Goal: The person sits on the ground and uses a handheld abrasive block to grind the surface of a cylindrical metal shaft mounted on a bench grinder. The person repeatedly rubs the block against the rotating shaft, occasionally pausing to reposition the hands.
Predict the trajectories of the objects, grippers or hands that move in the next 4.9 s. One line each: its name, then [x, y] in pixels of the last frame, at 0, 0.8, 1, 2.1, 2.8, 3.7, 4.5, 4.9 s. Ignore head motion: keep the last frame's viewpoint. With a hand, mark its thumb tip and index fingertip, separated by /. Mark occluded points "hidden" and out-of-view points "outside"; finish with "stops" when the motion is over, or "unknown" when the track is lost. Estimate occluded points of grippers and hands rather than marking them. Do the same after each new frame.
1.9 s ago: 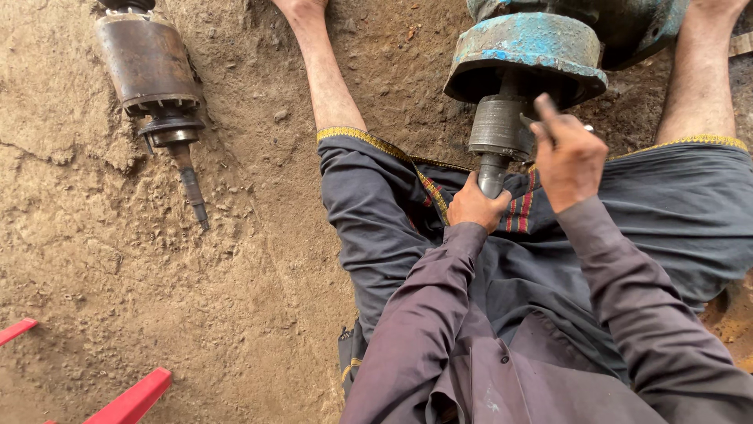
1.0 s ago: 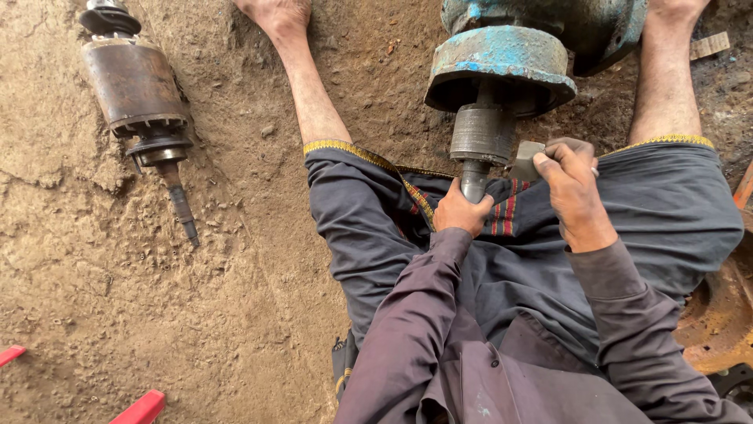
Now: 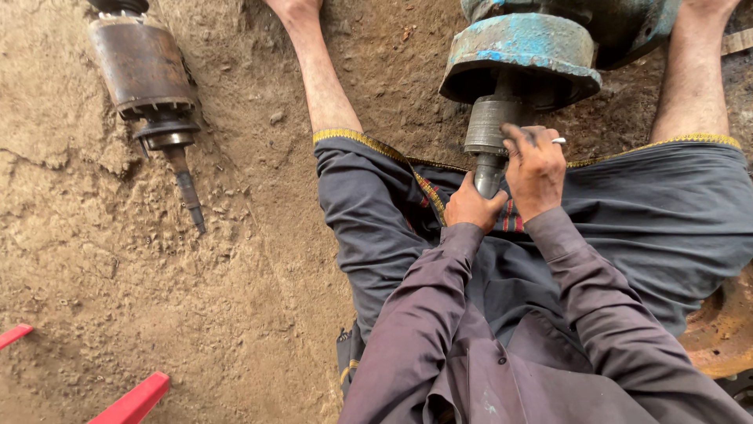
right hand: [505, 142]/[504, 129] [517, 147]/[497, 125] [517, 145]/[501, 121] [508, 132]/[505, 120] [500, 132]/[495, 126] [495, 127]/[499, 126] [514, 140]/[509, 122] [517, 144]/[503, 122]

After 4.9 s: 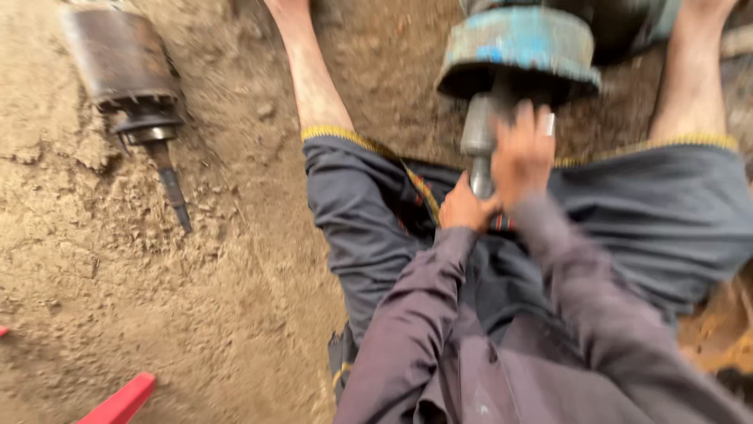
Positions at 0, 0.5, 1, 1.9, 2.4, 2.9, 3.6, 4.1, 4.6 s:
right hand: [509, 144]/[496, 122] [508, 143]/[494, 125] [498, 133]/[492, 122] [476, 132]/[483, 124] [491, 142]/[487, 128] [503, 145]/[488, 123] [510, 132]/[495, 117] [510, 126]/[501, 108] [503, 145]/[487, 123]

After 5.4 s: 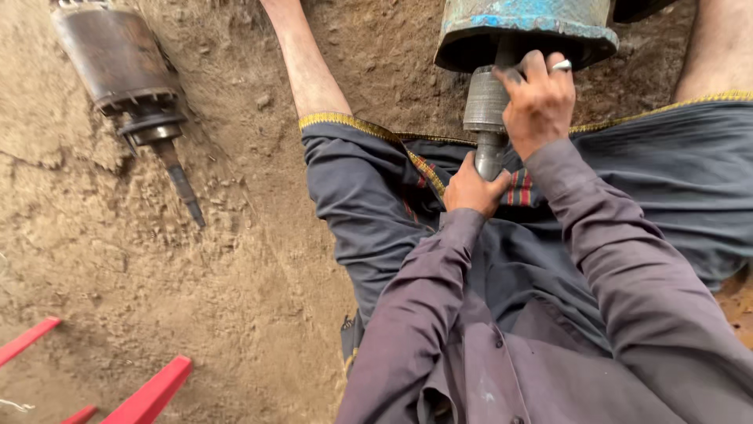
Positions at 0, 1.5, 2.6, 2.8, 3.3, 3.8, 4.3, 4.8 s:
steel shaft with thick cylindrical sleeve: [489, 105] [488, 102] [492, 99] [498, 99] [492, 101] [489, 101] [501, 95] [494, 99]
right hand: [514, 118]/[499, 95] [504, 110]/[503, 98] [521, 118]/[512, 106] [523, 122]/[502, 104] [525, 99]/[501, 88] [520, 99]/[504, 83] [511, 114]/[491, 102] [506, 122]/[504, 99]

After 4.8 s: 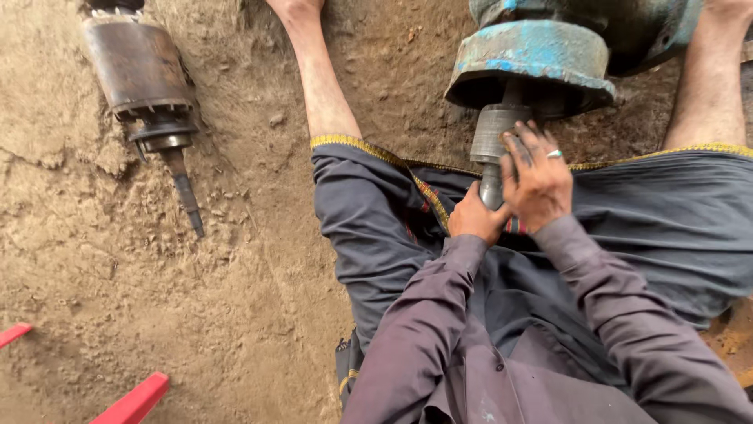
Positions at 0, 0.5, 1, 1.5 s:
right hand: [508, 159]/[508, 138] [511, 147]/[510, 132] [514, 144]/[515, 125] [524, 154]/[509, 122]

